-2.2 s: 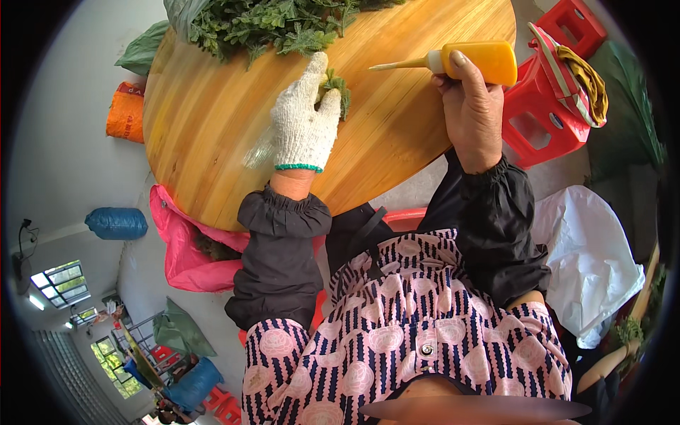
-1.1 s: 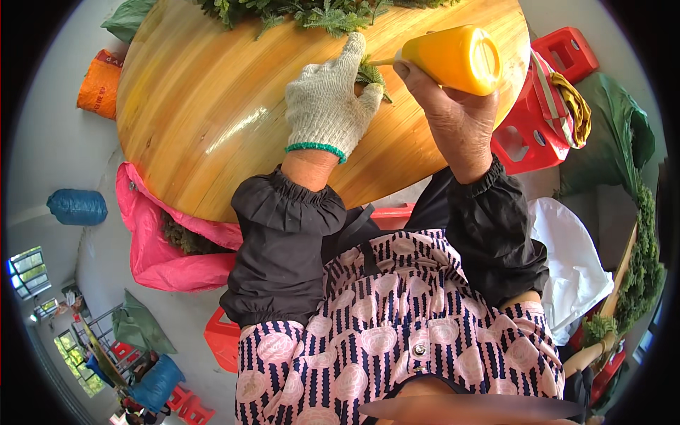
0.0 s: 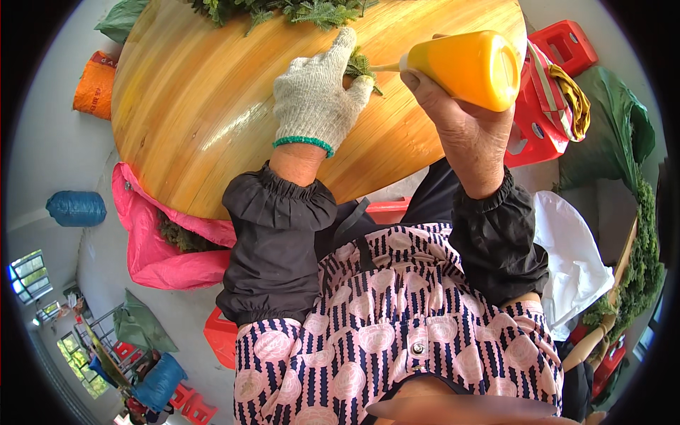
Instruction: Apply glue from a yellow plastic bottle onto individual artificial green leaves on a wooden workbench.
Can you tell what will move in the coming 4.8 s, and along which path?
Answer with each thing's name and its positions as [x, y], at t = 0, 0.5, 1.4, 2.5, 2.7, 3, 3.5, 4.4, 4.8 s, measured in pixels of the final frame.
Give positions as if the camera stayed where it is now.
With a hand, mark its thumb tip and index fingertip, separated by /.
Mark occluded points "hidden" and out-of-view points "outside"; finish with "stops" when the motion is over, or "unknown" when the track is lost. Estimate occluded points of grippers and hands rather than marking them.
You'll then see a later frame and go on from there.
yellow plastic glue bottle: [461, 68] [459, 73] [467, 89] [482, 85] [488, 94] [500, 96] [507, 74] [481, 73] [403, 67]
artificial green leaf sprig: [359, 67] [361, 65] [364, 69] [326, 87] [241, 140] hidden hidden hidden hidden
artificial green leaf sprig: hidden hidden hidden hidden hidden hidden hidden [297, 94] [311, 94]
left hand: [363, 79]/[348, 35] [367, 79]/[354, 35] [356, 77]/[359, 43] [313, 93]/[311, 56] [233, 154]/[212, 126] [170, 227]/[163, 215] [293, 34]/outside [301, 102]/[278, 58] [316, 104]/[278, 60]
right hand: [404, 82]/[419, 52] [401, 90]/[420, 53] [416, 101]/[432, 65] [470, 77]/[468, 65] [476, 83]/[475, 70] [475, 90]/[478, 76] [501, 63]/[495, 56] [463, 70]/[456, 57] [345, 102]/[358, 49]

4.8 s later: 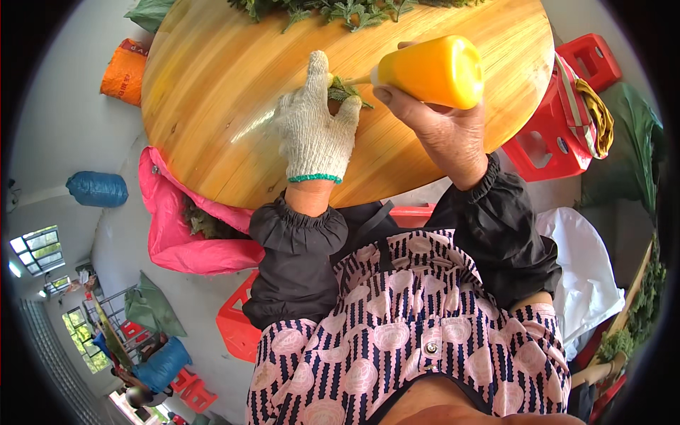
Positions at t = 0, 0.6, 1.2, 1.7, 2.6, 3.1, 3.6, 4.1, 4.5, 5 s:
yellow plastic glue bottle: [430, 71] [426, 73] [438, 86] [439, 99] [484, 110] [488, 108] [516, 89] [520, 72] [509, 74] [494, 67]
artificial green leaf sprig: [343, 92] [345, 91] [351, 87] [345, 89] [192, 209] hidden hidden hidden hidden hidden
artificial green leaf sprig: hidden hidden hidden hidden hidden hidden hidden [328, 29] [325, 64] [327, 69]
left hand: [347, 103]/[314, 60] [347, 100]/[321, 60] [347, 97]/[327, 61] [344, 98]/[333, 66] [194, 216]/[162, 204] [191, 233]/[178, 215] [272, 80]/[253, 51] [328, 49]/[302, 26] [298, 76]/[283, 41] [334, 76]/[312, 38]
right hand: [378, 100]/[390, 53] [377, 99]/[387, 59] [389, 104]/[399, 75] [395, 116]/[406, 84] [471, 100]/[474, 84] [479, 101]/[475, 85] [509, 78]/[506, 69] [513, 64]/[503, 59] [500, 67]/[492, 60] [469, 61]/[465, 53]

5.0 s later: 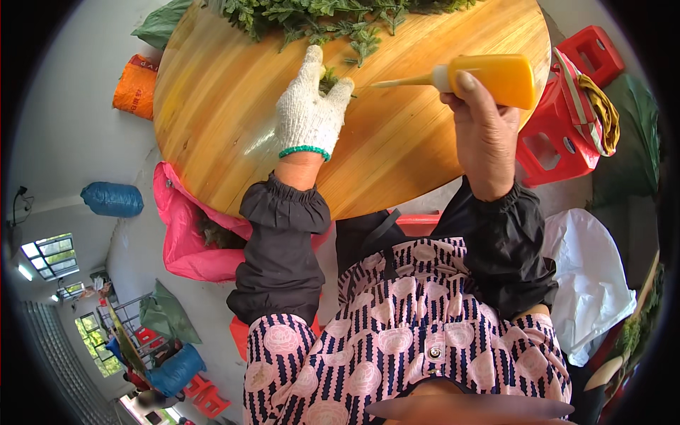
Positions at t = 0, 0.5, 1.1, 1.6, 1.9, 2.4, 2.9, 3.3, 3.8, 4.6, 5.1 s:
yellow plastic glue bottle: [487, 80] [406, 70] [380, 69] [382, 72] [388, 71] [391, 73] [405, 77] [416, 78] [429, 85] [461, 86] [488, 88]
artificial green leaf sprig: [331, 83] [335, 85] [331, 84] [331, 86] [334, 84] [333, 84] [335, 84] [339, 84] [340, 86] [341, 79] [317, 108]
left hand: [338, 90]/[316, 53] [338, 93]/[313, 51] [337, 95]/[307, 55] [336, 96]/[310, 57] [335, 97]/[312, 57] [338, 94]/[314, 58] [340, 94]/[318, 56] [337, 95]/[323, 57] [335, 94]/[324, 58] [334, 90]/[325, 56] [305, 120]/[306, 105]
right hand: [462, 75]/[459, 67] [357, 91]/[366, 60] [338, 92]/[346, 63] [343, 94]/[348, 72] [346, 94]/[352, 73] [350, 97]/[355, 73] [364, 98]/[368, 77] [374, 102]/[377, 79] [385, 106]/[391, 75] [419, 96]/[428, 71] [465, 80]/[470, 71]

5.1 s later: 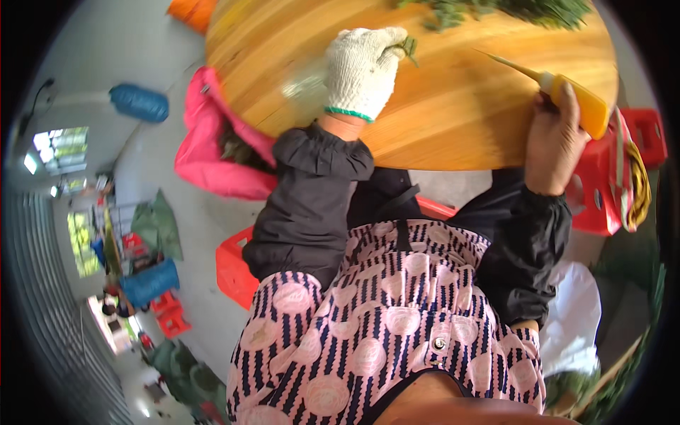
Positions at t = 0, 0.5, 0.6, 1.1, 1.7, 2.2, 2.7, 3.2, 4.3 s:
yellow plastic glue bottle: [576, 102] [581, 104] [584, 100] [592, 103] [588, 100] [580, 99] [537, 51] [523, 54] [527, 68]
artificial green leaf sprig: [446, 13] [446, 13] [446, 13] [465, 32] [444, 38] [437, 40] [442, 41] stops
left hand: [386, 55]/[392, 40] [233, 121]/[220, 112] [268, 77]/[250, 58] [469, 50]/[452, 11] [433, 56]/[431, 29] [448, 49]/[435, 7] [448, 51]/[434, 6] [450, 53]/[436, 10] [453, 58]/[437, 16]
right hand: [560, 86]/[564, 80] [575, 90]/[573, 84] [579, 88]/[575, 82] [584, 88]/[579, 82] [582, 86]/[575, 78] [574, 85]/[569, 77] [496, 49]/[506, 31] [482, 54]/[491, 40] [487, 63]/[498, 46]

